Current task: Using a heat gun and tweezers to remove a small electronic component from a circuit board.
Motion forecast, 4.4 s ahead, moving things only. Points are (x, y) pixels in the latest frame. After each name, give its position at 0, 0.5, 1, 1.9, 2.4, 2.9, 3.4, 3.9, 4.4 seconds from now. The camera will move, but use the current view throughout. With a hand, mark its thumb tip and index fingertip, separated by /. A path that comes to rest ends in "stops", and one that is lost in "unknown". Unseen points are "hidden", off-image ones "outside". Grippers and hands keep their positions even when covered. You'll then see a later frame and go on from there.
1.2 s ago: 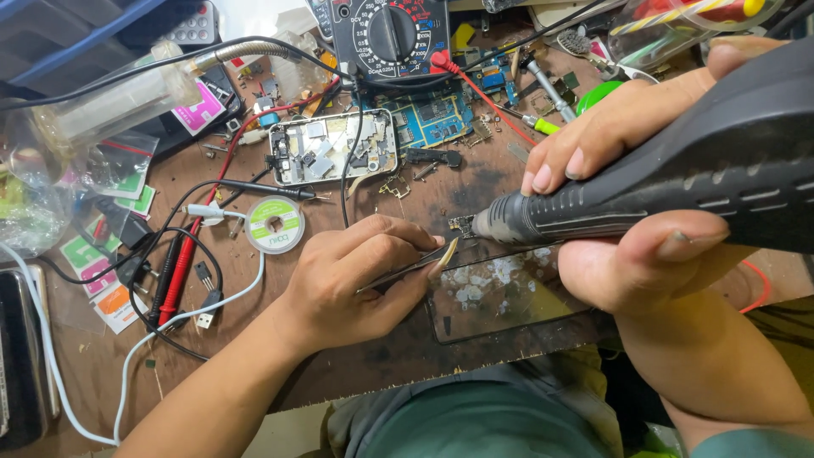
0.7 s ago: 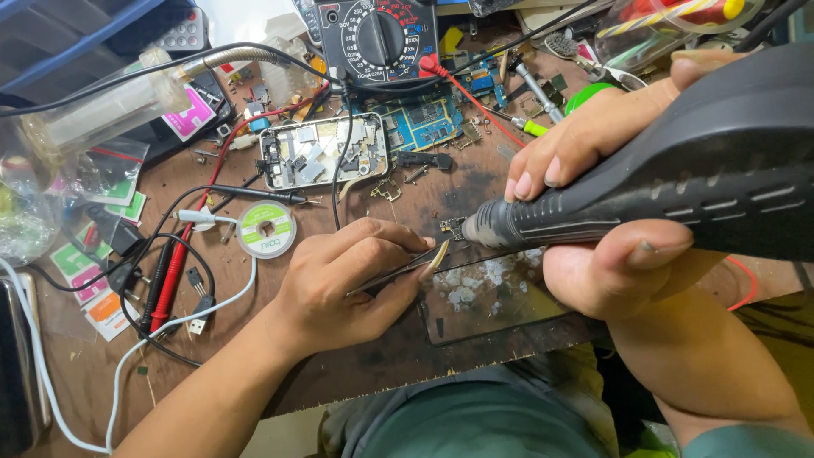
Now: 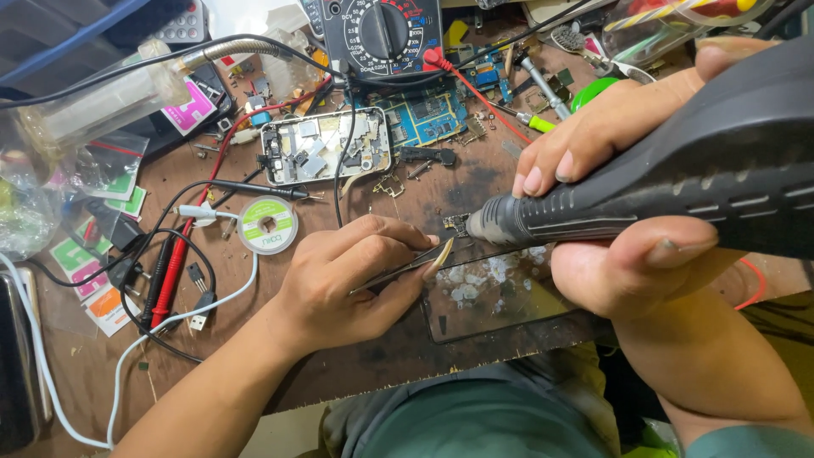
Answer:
right hand: (663, 246)/(678, 76) (681, 254)/(625, 103) (675, 247)/(687, 65) (666, 250)/(690, 59) (681, 243)/(668, 63) (684, 247)/(692, 51) (670, 250)/(683, 53) (667, 260)/(640, 74) (665, 261)/(594, 127)

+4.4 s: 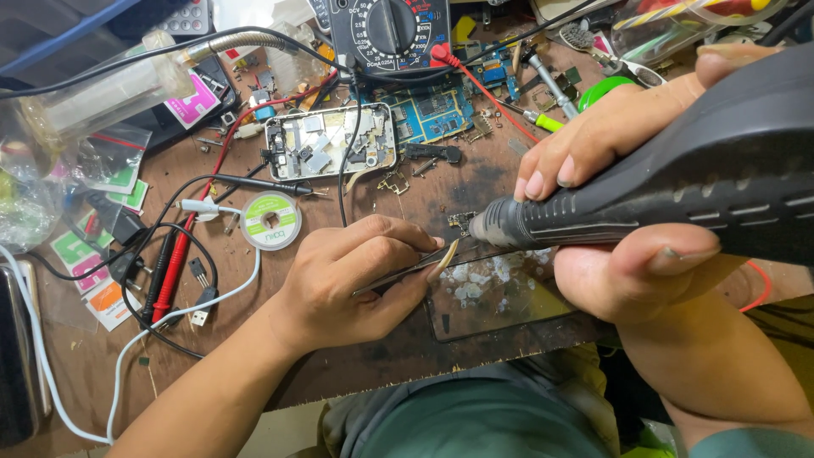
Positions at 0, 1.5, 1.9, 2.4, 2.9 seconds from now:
black heat gun: (670, 179) (686, 166) (681, 171) (675, 176) (670, 179)
right hand: (685, 262)/(606, 125) (700, 238)/(632, 100) (702, 247)/(700, 55) (671, 257)/(675, 85) (678, 253)/(613, 118)

